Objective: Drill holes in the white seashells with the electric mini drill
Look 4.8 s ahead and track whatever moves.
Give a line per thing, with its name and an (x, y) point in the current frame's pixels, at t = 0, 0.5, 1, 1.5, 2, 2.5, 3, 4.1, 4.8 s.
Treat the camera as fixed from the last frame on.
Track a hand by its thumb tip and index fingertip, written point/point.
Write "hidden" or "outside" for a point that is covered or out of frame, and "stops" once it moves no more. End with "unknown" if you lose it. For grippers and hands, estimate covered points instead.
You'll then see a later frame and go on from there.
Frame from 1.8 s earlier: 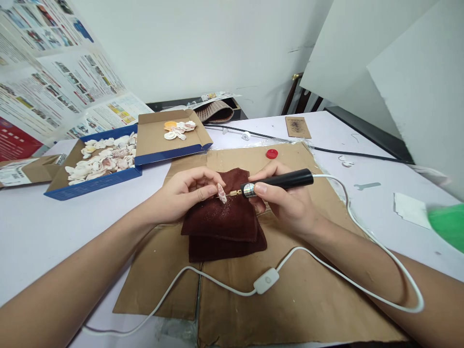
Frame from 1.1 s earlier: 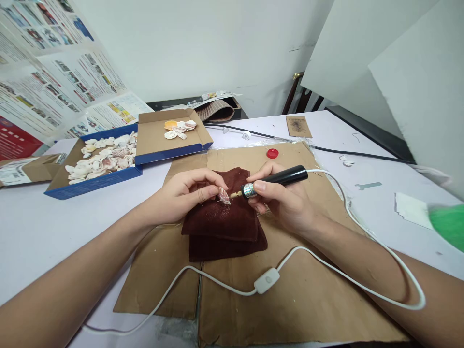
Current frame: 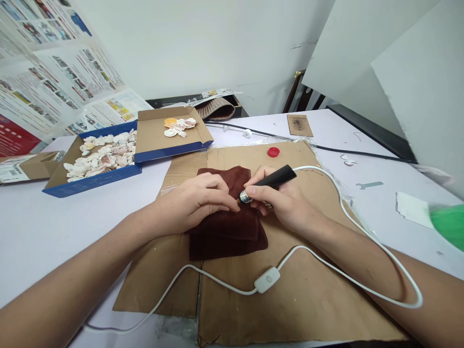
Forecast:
black electric mini drill: (270, 182) (269, 184) (269, 184) (268, 188) (268, 190) (290, 168) (302, 170) (283, 173) (281, 172)
white and pink seashell: (229, 205) (231, 208) (231, 209) (232, 210) (225, 195) (218, 179) stops
left hand: (224, 200)/(237, 213) (224, 206)/(222, 204) (226, 208)/(222, 210) (226, 213)/(216, 211) (232, 207)/(224, 220) (221, 170)/(218, 177) (228, 171)/(218, 179) stops
right hand: (242, 189)/(251, 193) (241, 192)/(252, 195) (241, 192)/(251, 195) (237, 195)/(247, 197) (236, 196)/(248, 195) (263, 159)/(271, 160) (277, 156)/(276, 158) (262, 172)/(265, 171) (260, 173)/(264, 172)

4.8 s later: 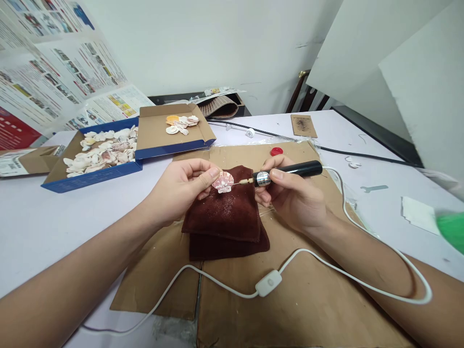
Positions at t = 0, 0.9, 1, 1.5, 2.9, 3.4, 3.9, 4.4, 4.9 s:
black electric mini drill: (286, 173) (287, 176) (286, 176) (282, 176) (286, 176) (282, 181) (273, 200) (272, 202) (272, 197)
white and pink seashell: (223, 182) (223, 181) (223, 180) (226, 183) (223, 193) (219, 188) (224, 195) (228, 195) (228, 195)
left hand: (229, 173)/(219, 182) (230, 172)/(218, 182) (231, 172)/(219, 182) (236, 174)/(222, 185) (225, 184)/(220, 194) (215, 187)/(214, 183) (226, 187)/(224, 183) stops
right hand: (265, 173)/(268, 172) (264, 176)/(268, 178) (264, 177)/(267, 179) (261, 174)/(263, 177) (261, 176)/(260, 177) (254, 181)/(254, 180) (244, 200)/(242, 194) (245, 201)/(241, 198) (244, 198)/(244, 193)

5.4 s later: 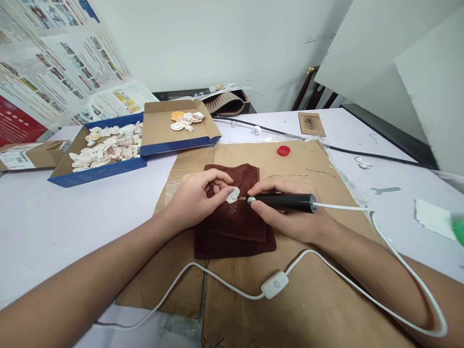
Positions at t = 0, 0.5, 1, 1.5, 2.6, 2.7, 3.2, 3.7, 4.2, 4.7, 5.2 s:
black electric mini drill: (279, 201) (276, 218) (276, 214) (282, 218) (282, 213) (283, 213) (281, 209) (306, 200) (301, 187) (287, 173) (286, 179)
white and pink seashell: (233, 194) (233, 196) (234, 196) (241, 194) (243, 192) (243, 192) (243, 192) (249, 188) (248, 195) (242, 192) (243, 195)
left hand: (233, 188)/(230, 185) (232, 189)/(234, 190) (233, 191)/(235, 184) (235, 187)/(238, 191) (262, 310)/(254, 314) (263, 307)/(252, 315) (267, 314)/(257, 308) (265, 316)/(259, 305) (265, 311)/(258, 307) (259, 303)/(254, 310) (262, 303)/(254, 309)
right hand: (251, 201)/(249, 199) (250, 215)/(246, 210) (252, 212)/(248, 207) (259, 213)/(252, 212) (257, 207)/(254, 205) (257, 210)/(254, 207) (255, 206)/(254, 203) (263, 199)/(274, 191) (263, 191)/(275, 187) (258, 175)/(267, 176) (262, 185)/(267, 182)

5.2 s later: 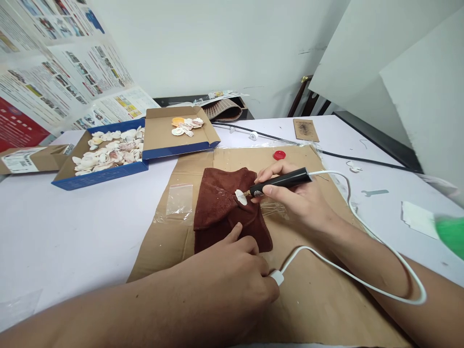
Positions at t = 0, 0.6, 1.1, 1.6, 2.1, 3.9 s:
black electric mini drill: (280, 182) (292, 179) (295, 173) (304, 174) (274, 181) (262, 183)
white and pink seashell: (241, 197) (250, 190) (244, 186) (241, 188) (241, 188) (243, 202)
left hand: (259, 300)/(251, 306) (259, 300)/(250, 305) (260, 299)/(250, 305) (227, 214)/(216, 216) (225, 222)/(228, 226) unknown
right hand: (259, 187)/(262, 185) (267, 184)/(277, 187) (276, 169)/(276, 166) (334, 136)/(276, 164) (251, 182)/(247, 174) (240, 195)/(242, 177)

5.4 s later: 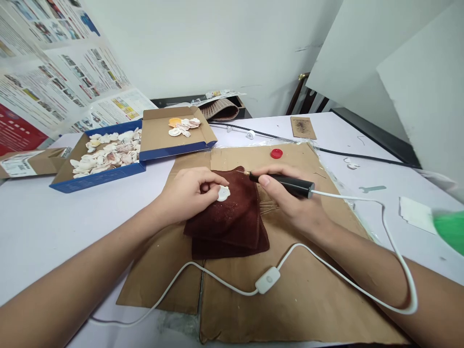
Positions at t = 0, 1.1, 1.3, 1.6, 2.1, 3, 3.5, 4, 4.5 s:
black electric mini drill: (281, 183) (285, 194) (282, 190) (277, 203) (277, 210) (269, 221) stops
left hand: (217, 189)/(225, 188) (224, 188)/(218, 197) (225, 187)/(212, 197) (225, 188)/(213, 202) (225, 189)/(211, 203) stops
right hand: (255, 177)/(252, 176) (245, 188)/(264, 186) (243, 184)/(256, 182) (240, 194)/(256, 193) (243, 206)/(254, 200) (243, 216)/(248, 207) stops

